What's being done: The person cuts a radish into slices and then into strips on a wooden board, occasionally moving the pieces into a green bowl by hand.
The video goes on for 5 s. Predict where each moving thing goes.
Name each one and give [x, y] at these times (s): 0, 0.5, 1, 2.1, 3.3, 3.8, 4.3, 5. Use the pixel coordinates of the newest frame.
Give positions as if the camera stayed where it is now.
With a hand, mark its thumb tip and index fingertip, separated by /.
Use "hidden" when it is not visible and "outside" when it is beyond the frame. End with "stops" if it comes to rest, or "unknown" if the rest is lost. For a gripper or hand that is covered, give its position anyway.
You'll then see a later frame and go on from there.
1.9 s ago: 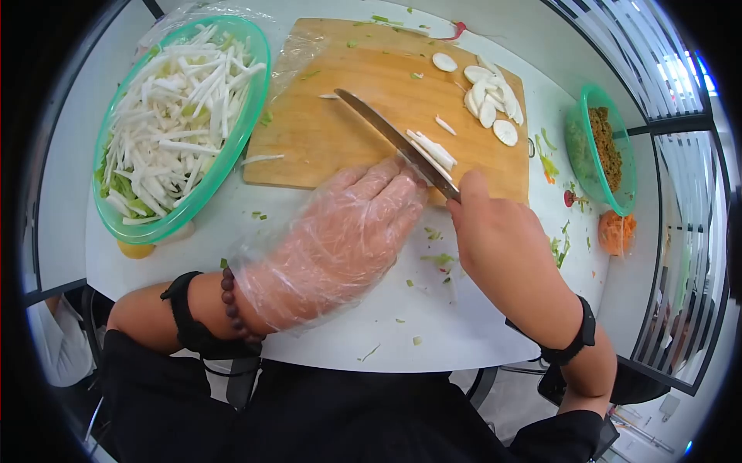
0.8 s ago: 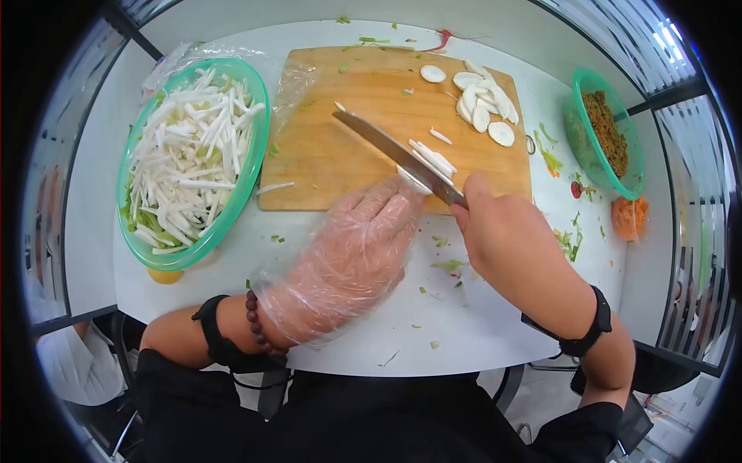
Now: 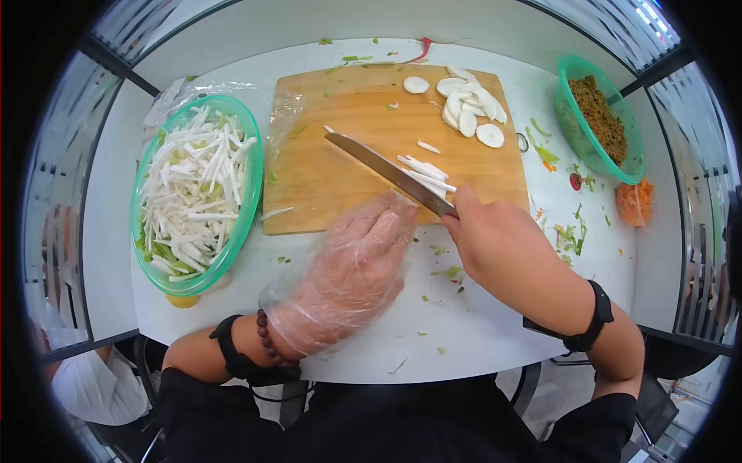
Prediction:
kitchen knife with green handle: [406, 183] [408, 192] [399, 169] [534, 195] [570, 130] [571, 129] [567, 132] [576, 137]
bunch of white radish strips: [422, 178] [425, 180] [425, 171] [417, 169] [420, 168] [194, 165] hidden hidden
left hand: [393, 268]/[412, 212] [391, 265]/[415, 210] [394, 270]/[412, 216] [410, 172]/[406, 147] [420, 179]/[425, 169] [185, 154]/[182, 140] [405, 193]/[411, 174] [438, 148]/[442, 117]
right hand: [455, 234]/[467, 218] [460, 246]/[471, 225] [450, 226]/[462, 206] [588, 197]/[600, 188] [596, 177]/[609, 174] [595, 178]/[608, 175] stops

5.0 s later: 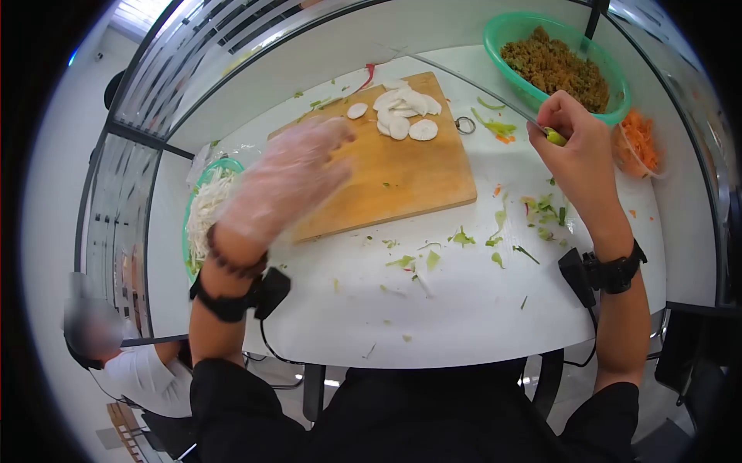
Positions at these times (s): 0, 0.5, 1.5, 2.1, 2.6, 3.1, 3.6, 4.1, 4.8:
kitchen knife with green handle: [494, 96] [490, 87] [487, 92] [484, 102] [466, 137] [405, 214] [412, 212] [416, 217] [405, 181]
small stack of white radish slices: hidden [404, 95] [393, 201] [387, 202] [386, 197] [389, 204] [392, 205] stops
left hand: [339, 161]/[343, 136] [413, 115]/[423, 91] [399, 219]/[397, 170] [388, 224]/[389, 190] [371, 218]/[374, 179] [371, 255]/[385, 214] [385, 269]/[391, 217] stops
right hand: [533, 130]/[548, 124] [540, 129]/[553, 122] [534, 133]/[547, 129] [533, 139]/[544, 132] [510, 171]/[508, 145] [476, 248]/[462, 221] [478, 247]/[464, 217] [473, 248]/[475, 236] [460, 216]/[455, 205]

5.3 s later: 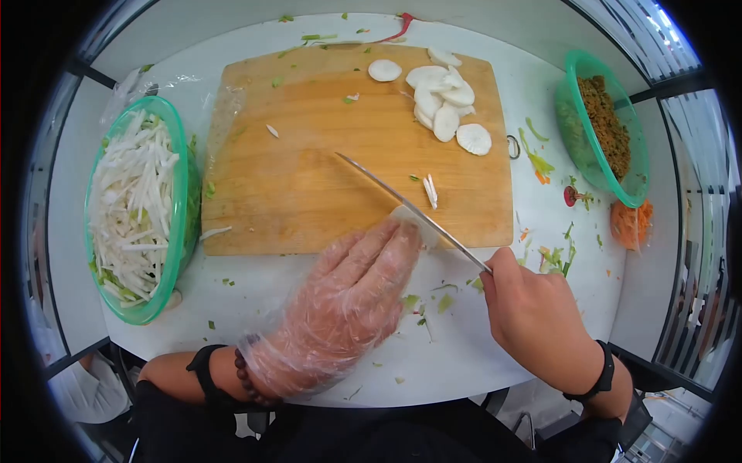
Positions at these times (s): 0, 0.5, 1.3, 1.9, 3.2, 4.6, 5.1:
kitchen knife with green handle: [431, 223] [415, 212] [436, 217] [432, 188] [426, 220] [420, 233] [419, 227]
right hand: [495, 287]/[501, 282] [470, 267]/[488, 263] [482, 276]/[505, 276] [484, 243]/[502, 239] [477, 278]/[499, 276] [473, 293]/[488, 285] [490, 295]/[486, 267]

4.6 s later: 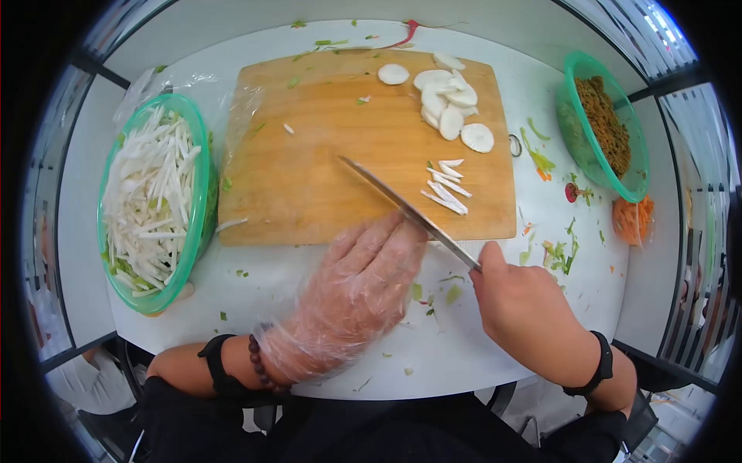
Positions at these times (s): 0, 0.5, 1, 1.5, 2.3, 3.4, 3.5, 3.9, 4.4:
kitchen knife with green handle: [428, 226] [427, 221] [439, 199] [482, 231] [553, 202] [596, 128] [597, 129] [594, 130] [589, 122]
small stack of white radish slices: [422, 229] [421, 227] [444, 192] [452, 198] [463, 203] [445, 206] [445, 205] [166, 165] hidden
left hand: [389, 287]/[419, 235] [388, 287]/[419, 234] [391, 289]/[419, 240] [433, 281]/[480, 229] [462, 199]/[474, 162] [433, 212]/[440, 203] [432, 210]/[441, 203] [213, 128]/[212, 102] [245, 67]/[239, 54]
right hand: [479, 284]/[493, 275] [495, 285]/[491, 259] [500, 257]/[504, 245] [526, 232]/[533, 233] [609, 214]/[627, 208] [605, 189]/[617, 192] [606, 187]/[616, 193] [603, 187]/[613, 192] [599, 182]/[608, 188]

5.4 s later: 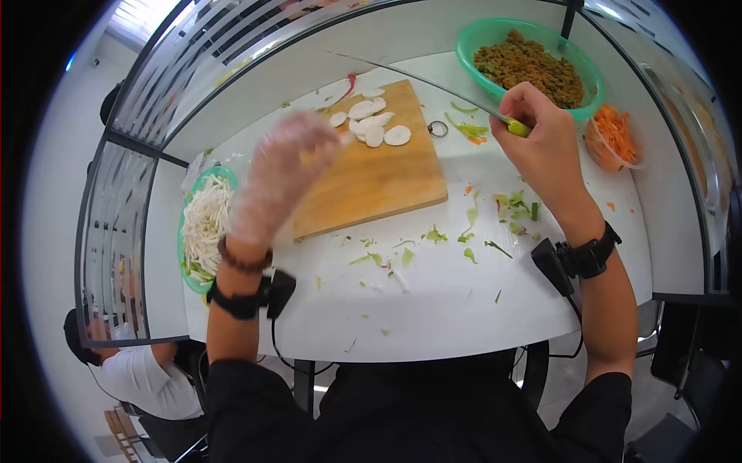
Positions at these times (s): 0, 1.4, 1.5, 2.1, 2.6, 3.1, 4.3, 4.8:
kitchen knife with green handle: [450, 93] [393, 200] [390, 201] [396, 202] [396, 196] [401, 212] [398, 212] [402, 194]
small stack of white radish slices: [330, 142] [373, 192] [374, 191] [373, 195] [375, 193] [379, 196] [377, 198] [373, 199]
left hand: [337, 152]/[331, 138] [367, 255]/[377, 212] [366, 254]/[378, 212] [367, 247]/[375, 219] [365, 249]/[377, 216] [365, 249]/[378, 219] [364, 253]/[378, 218] [362, 257]/[377, 215]
right hand: [495, 121]/[510, 113] [448, 209]/[447, 201] [448, 211]/[445, 200] [446, 213]/[446, 204] [448, 202]/[452, 193] [458, 215]/[457, 211] [453, 221]/[452, 214] [447, 214]/[458, 202]

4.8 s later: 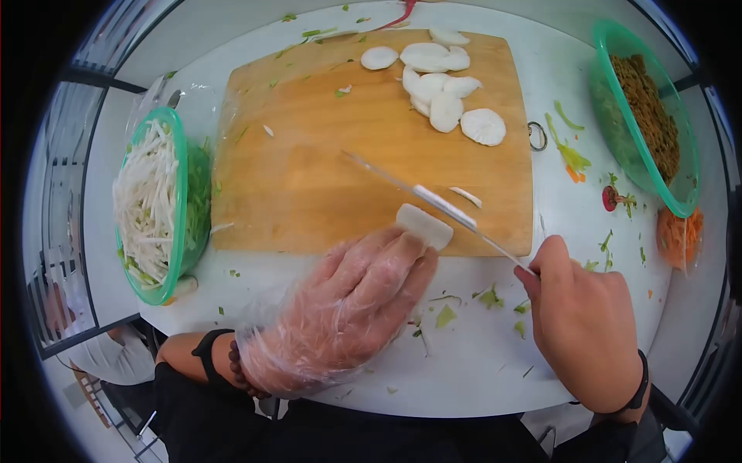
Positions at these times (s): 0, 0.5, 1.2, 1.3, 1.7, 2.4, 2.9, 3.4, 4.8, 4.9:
kitchen knife with green handle: [464, 225] [437, 235] [453, 242] [456, 245] [464, 213] [442, 229] [448, 233] [440, 226] [433, 233] [436, 224]
left hand: [380, 303]/[424, 257] [393, 302]/[423, 255] [381, 306]/[423, 251] [386, 306]/[424, 250] [383, 306]/[419, 258] [389, 307]/[422, 258] [383, 310]/[407, 265] [386, 312]/[418, 256] [388, 308]/[421, 248] [388, 303]/[422, 240]
right hand: [522, 282]/[547, 281] [513, 290]/[520, 289] [532, 301]/[541, 301] [535, 307]/[542, 304] [523, 282]/[543, 282] [497, 280]/[525, 284] [492, 291]/[521, 296] [494, 279]/[524, 281] [484, 286]/[510, 285] [490, 275]/[517, 275]

